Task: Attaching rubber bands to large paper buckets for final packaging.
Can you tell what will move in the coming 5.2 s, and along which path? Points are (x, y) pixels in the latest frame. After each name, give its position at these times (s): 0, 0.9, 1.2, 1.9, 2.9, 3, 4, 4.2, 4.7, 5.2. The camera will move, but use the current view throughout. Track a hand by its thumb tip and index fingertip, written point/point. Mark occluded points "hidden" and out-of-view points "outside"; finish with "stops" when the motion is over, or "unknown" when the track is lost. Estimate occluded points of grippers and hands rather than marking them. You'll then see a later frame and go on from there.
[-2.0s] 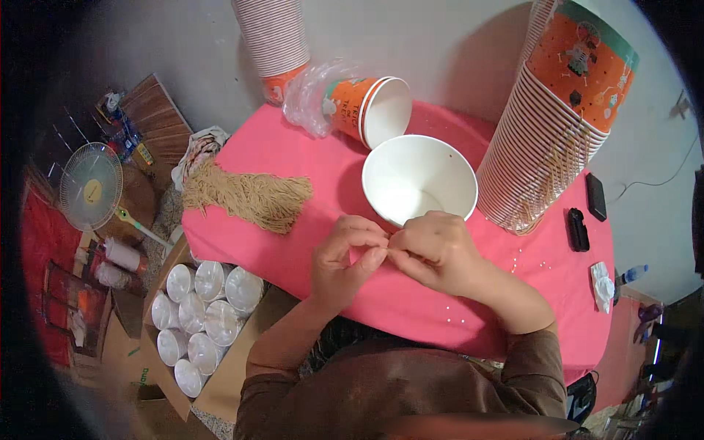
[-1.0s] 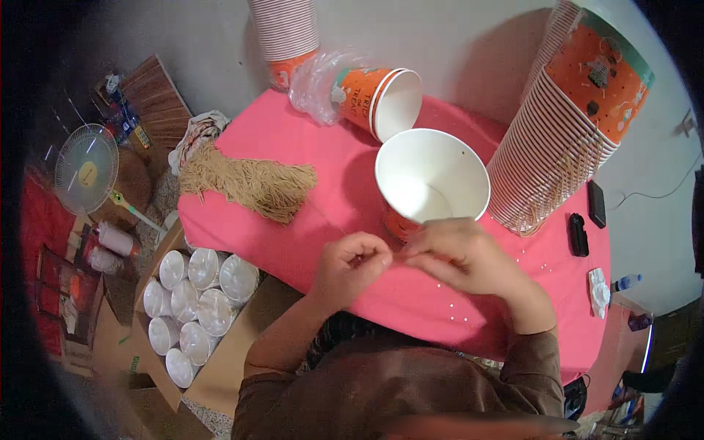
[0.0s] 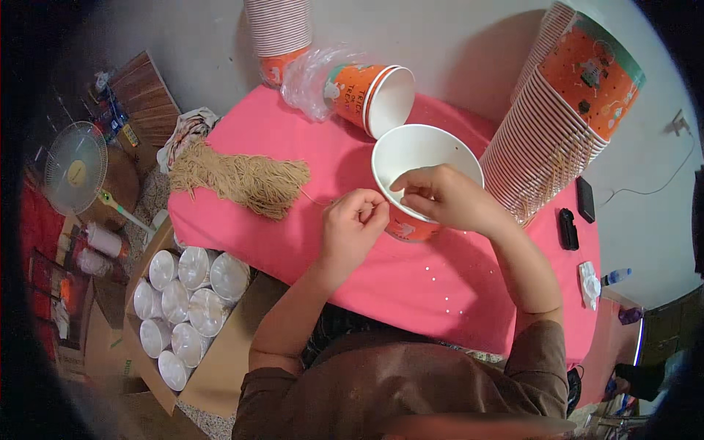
piece of tan twine: (333, 209) (459, 204) (438, 205) (443, 200) (428, 240) (428, 240) (426, 249) (422, 251) (417, 251) (426, 249)
left hand: (382, 207)/(376, 206) (332, 213)/(338, 208) (344, 231)/(360, 222) (362, 187)/(367, 178) (393, 194)/(398, 206) (393, 195)/(397, 207) (386, 200)/(390, 199) (392, 204)/(395, 200) (392, 202)/(390, 199) (382, 192)/(383, 190)
right hand: (408, 202)/(403, 196) (608, 217)/(608, 218) (546, 224)/(543, 208) (469, 214)/(469, 208) (413, 200)/(409, 184) (412, 200)/(409, 184) (409, 196)/(415, 190) (406, 200)/(414, 193) (408, 196)/(412, 196) (403, 206)/(412, 196)

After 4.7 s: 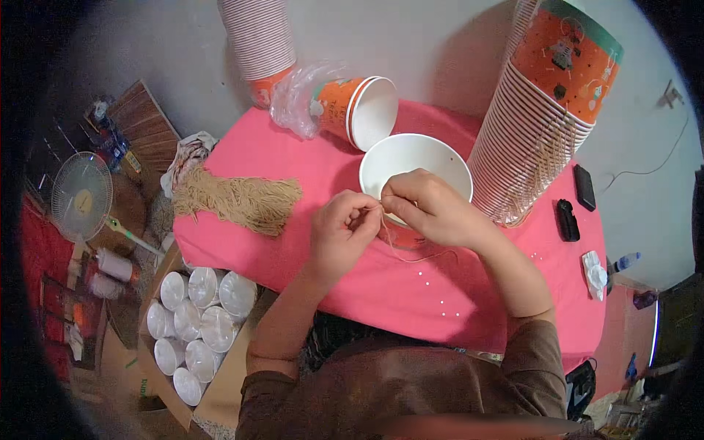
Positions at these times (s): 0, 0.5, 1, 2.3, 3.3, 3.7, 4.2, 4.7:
piece of tan twine: (403, 257) (410, 255) (424, 255) (421, 252) (424, 259) (422, 251) (415, 230) (408, 226)
left hand: (376, 212)/(373, 209) (365, 203)/(365, 202) (365, 206)/(371, 208) (377, 212)/(380, 204) (379, 217)/(379, 214) (377, 223)/(376, 217) (401, 231)/(399, 222) (393, 224)/(390, 218)
right hand: (387, 205)/(392, 205) (382, 215)/(390, 205) (386, 218)/(383, 206) (404, 218)/(408, 213) (401, 226)/(408, 220) (418, 232)/(421, 225) (422, 235)/(426, 227) (426, 225)/(426, 221)

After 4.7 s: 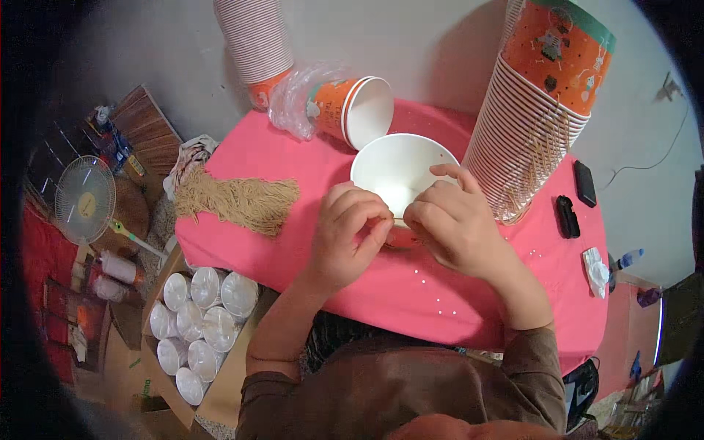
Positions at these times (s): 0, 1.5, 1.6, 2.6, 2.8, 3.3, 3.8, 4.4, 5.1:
orange paper bucket with white interior: (406, 188) (412, 193) (409, 191) (409, 183) (410, 185) (420, 179) stops
piece of tan twine: (399, 222) (438, 193) (437, 193) (428, 178) (430, 175) (428, 176) (442, 157) (387, 183) (423, 176)
left hand: (385, 221)/(381, 215) (364, 185)/(367, 178) (362, 168)/(366, 162) (345, 174)/(348, 167) (345, 176)/(349, 168) (422, 225)/(432, 213) (378, 232)/(387, 236) (405, 231)/(410, 232) (404, 223)/(408, 207)
right hand: (417, 221)/(416, 217) (460, 208)/(459, 203) (457, 206)/(455, 202) (440, 190)/(434, 188) (443, 189)/(438, 187) (446, 191)/(439, 188) (466, 148)/(463, 143) (429, 229)/(411, 193) (445, 204)/(446, 200)

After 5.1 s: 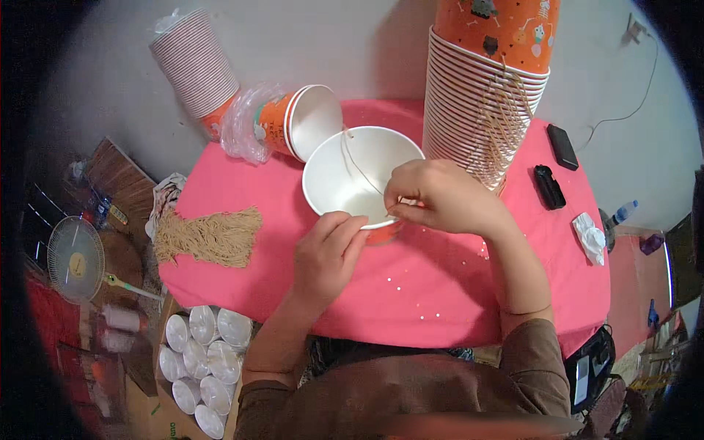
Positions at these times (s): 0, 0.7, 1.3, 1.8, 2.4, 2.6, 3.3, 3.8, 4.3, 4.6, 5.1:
orange paper bucket with white interior: (366, 183) (375, 184) (381, 193) (392, 185) (377, 196) stops
piece of tan twine: (368, 183) (356, 197) (371, 186) (397, 169) (386, 181) (379, 174) (379, 201) (383, 201) (370, 195) (370, 207) (369, 202)
left hand: (362, 235)/(360, 218) (354, 257)/(360, 246) (357, 248)/(359, 233) (371, 236)/(367, 228) (309, 217)/(315, 216) (349, 227)/(345, 203) (349, 216)/(352, 215) (361, 230)/(364, 230) (346, 227)/(352, 228) (348, 233)/(349, 227) (351, 239)/(354, 235)
right hand: (398, 208)/(399, 203) (387, 244)/(393, 239) (384, 245)/(383, 242) (381, 224)/(382, 225) (380, 201)/(371, 194) (370, 232)/(359, 218) (385, 209)/(377, 200) (375, 193)/(372, 184) (368, 231)/(362, 221) (379, 218)/(383, 211) (361, 230)/(369, 222)

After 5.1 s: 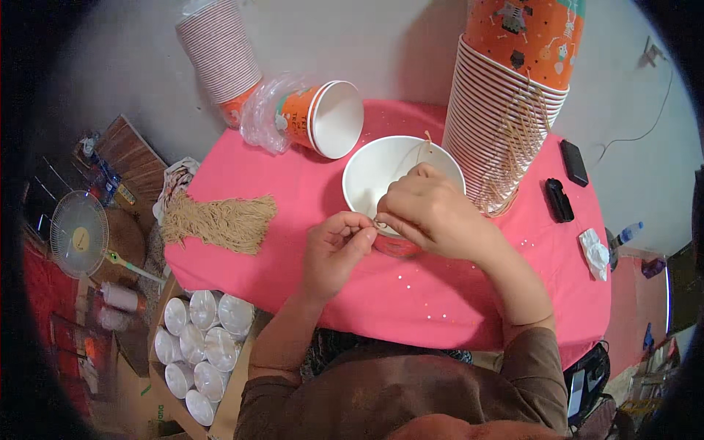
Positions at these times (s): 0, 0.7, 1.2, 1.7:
piece of tan twine: (391, 198) (408, 187) (412, 186) (409, 181)
left hand: (370, 233)/(372, 229) (371, 233)/(367, 229) (371, 238)/(372, 230) (360, 224)/(357, 222)
right hand: (382, 224)/(391, 216) (379, 228)/(391, 229) (377, 234)/(403, 241) (374, 237)/(372, 222)

